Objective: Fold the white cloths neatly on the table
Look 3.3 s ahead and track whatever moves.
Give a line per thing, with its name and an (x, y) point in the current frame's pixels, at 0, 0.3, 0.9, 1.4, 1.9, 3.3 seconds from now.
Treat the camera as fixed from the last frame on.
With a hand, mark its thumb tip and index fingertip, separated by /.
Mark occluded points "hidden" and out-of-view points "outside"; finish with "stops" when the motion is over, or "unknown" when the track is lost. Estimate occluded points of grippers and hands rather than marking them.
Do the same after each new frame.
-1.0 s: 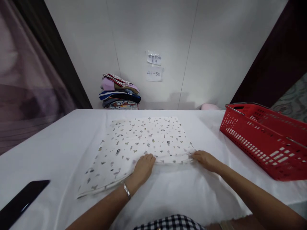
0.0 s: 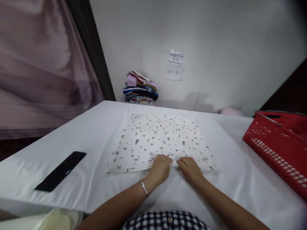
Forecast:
white patterned cloth: (163, 141) (168, 143) (172, 145) (170, 144) (169, 144) (165, 142)
left hand: (168, 165)/(172, 164) (166, 168)/(169, 168) (119, 170)/(125, 165) (105, 174)/(109, 167) (107, 172)/(107, 170) (119, 161)/(118, 159)
right hand: (181, 165)/(177, 163) (175, 168)/(170, 167) (176, 171)/(170, 167) (175, 171)/(171, 167) (175, 171)/(171, 167) (172, 171)/(166, 169)

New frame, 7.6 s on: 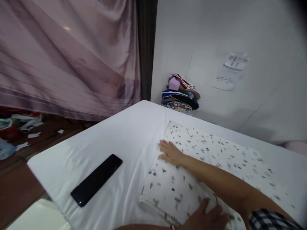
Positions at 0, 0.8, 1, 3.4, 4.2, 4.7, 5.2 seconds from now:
white patterned cloth: (209, 167) (209, 167) (209, 167) (209, 167) (209, 167) (216, 181) (224, 208)
right hand: (161, 155)/(159, 143) outside/(296, 223) (300, 214)/(298, 204) (274, 187)/(275, 178) outside outside outside

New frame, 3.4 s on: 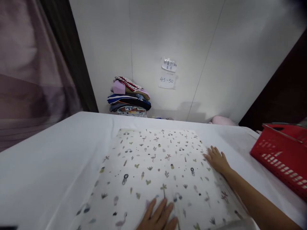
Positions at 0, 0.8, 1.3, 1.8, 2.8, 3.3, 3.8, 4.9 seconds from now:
white patterned cloth: (161, 176) (161, 176) (165, 177) (170, 201) (172, 202) (174, 202) (182, 203) (205, 188)
right hand: (204, 156)/(204, 149) (233, 226)/(219, 208) (234, 211)/(219, 198) outside outside/(255, 227) outside/(225, 224) outside (246, 221)/(232, 216)

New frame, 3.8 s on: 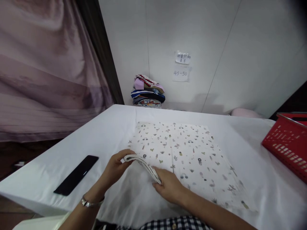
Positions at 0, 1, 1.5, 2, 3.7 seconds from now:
white patterned cloth: (180, 160) (200, 157) (199, 156) stops
left hand: (135, 158)/(136, 157) (230, 207)/(229, 206) (228, 203)/(227, 203) (224, 199)/(231, 203) (240, 211)/(253, 197)
right hand: (154, 188)/(151, 172) (225, 176)/(217, 175) (223, 176)/(220, 173) (216, 139)/(214, 139) (210, 138)/(210, 130)

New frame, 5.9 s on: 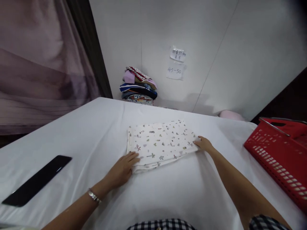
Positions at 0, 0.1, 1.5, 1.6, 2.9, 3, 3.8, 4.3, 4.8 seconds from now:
white patterned cloth: (162, 144) (162, 143) (171, 145) (172, 144) (172, 147) (172, 147) (174, 145) stops
left hand: (126, 168)/(139, 158) (130, 170)/(142, 160) (148, 175)/(149, 170) (150, 178)/(151, 169) (133, 153)/(134, 150) (135, 148)/(136, 145) (138, 134)/(137, 137) (137, 131)/(136, 136) (135, 130)/(138, 130)
right hand: (195, 141)/(197, 137) (196, 140)/(198, 139) (177, 162)/(170, 159) (178, 163)/(170, 158) (178, 159)/(174, 153) (160, 163)/(156, 156) (140, 184)/(130, 175) stops

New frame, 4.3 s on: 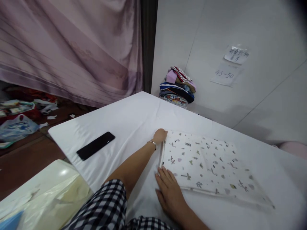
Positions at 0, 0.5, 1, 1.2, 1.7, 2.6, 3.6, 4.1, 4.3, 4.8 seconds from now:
white patterned cloth: (207, 165) (208, 165) (208, 165) (207, 164) (207, 164) (207, 164) (199, 160) (195, 156) stops
left hand: (167, 131)/(166, 135) (166, 130)/(169, 130) (165, 129)/(169, 130) (163, 128)/(167, 129) (163, 129)/(166, 129) (163, 130)/(166, 129) (175, 158)/(178, 150) (173, 187)/(180, 178) (170, 182)/(178, 176) (168, 183)/(176, 176)
right hand: (162, 190)/(154, 175) (161, 190)/(154, 177) (161, 190)/(154, 177) (161, 190)/(154, 177) (162, 190)/(154, 177) (162, 190)/(154, 177) (159, 205)/(153, 197) (274, 197)/(269, 194) (265, 193)/(266, 196) (260, 191)/(260, 194)

